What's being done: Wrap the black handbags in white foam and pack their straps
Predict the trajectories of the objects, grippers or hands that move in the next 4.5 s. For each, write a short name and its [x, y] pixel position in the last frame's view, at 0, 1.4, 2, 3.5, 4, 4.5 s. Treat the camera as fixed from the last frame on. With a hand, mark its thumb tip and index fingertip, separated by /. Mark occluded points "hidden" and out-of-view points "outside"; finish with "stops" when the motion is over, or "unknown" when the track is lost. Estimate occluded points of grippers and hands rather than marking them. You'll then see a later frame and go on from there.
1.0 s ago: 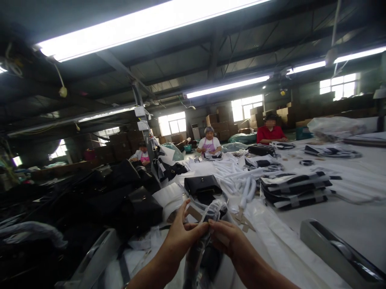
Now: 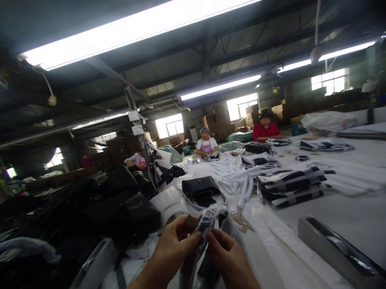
black handbag with plastic-wrapped handle: [204, 261] [227, 265] [230, 265] hidden hidden [213, 262]
piece of clear tape: hidden hidden hidden hidden outside [213, 249]
left hand: [205, 233]/[201, 224] [198, 243]/[198, 222] [197, 246]/[195, 224] unknown
right hand: [208, 232]/[201, 232] [199, 233]/[202, 240] [201, 237]/[200, 239] outside/[384, 272] outside [212, 240]/[212, 259]

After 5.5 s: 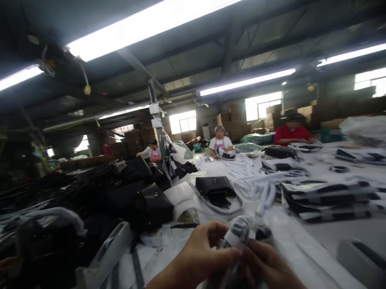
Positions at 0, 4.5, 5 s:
black handbag with plastic-wrapped handle: [247, 257] [250, 266] [250, 266]
left hand: [243, 258]/[237, 237] [155, 233]/[150, 234] [157, 231]/[154, 232]

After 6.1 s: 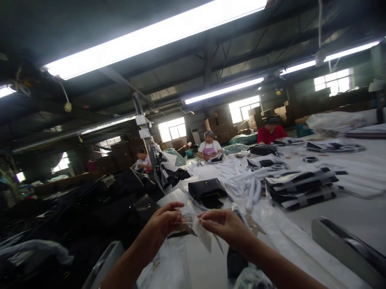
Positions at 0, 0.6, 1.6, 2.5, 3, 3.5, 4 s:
black handbag with plastic-wrapped handle: [240, 261] [240, 261] [240, 261] [240, 261] [240, 261] [240, 261] [243, 276]
hang tags on white string: [203, 233] [219, 234] [208, 254] [223, 250] [217, 258] [281, 287] hidden
left hand: [178, 212]/[182, 205] [202, 209]/[204, 202] [195, 201]/[194, 195] [193, 197]/[194, 197] [199, 197]/[199, 193] [245, 231]/[246, 226] outside/[241, 286]
right hand: [199, 224]/[197, 225] [199, 205]/[196, 206] [220, 249]/[209, 215] [226, 249]/[222, 253] [221, 254]/[214, 231] [265, 262]/[265, 274] outside

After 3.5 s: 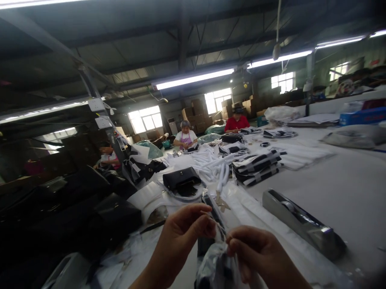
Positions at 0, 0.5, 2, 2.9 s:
black handbag with plastic-wrapped handle: [211, 253] [209, 252] [199, 254] [199, 254]
hang tags on white string: [236, 261] hidden [213, 276] [197, 271]
left hand: [208, 218]/[210, 212] [206, 268]/[208, 263] [191, 257]/[193, 239] [191, 280]/[199, 254]
right hand: [225, 241]/[226, 250] [211, 274]/outside unknown

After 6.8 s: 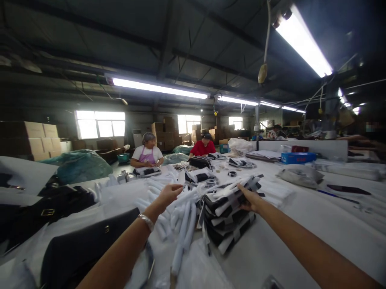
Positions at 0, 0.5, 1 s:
black handbag with gold clasp: [90, 249] [98, 251] [84, 232]
left hand: [184, 187]/[184, 186] outside [71, 171]/[75, 175]

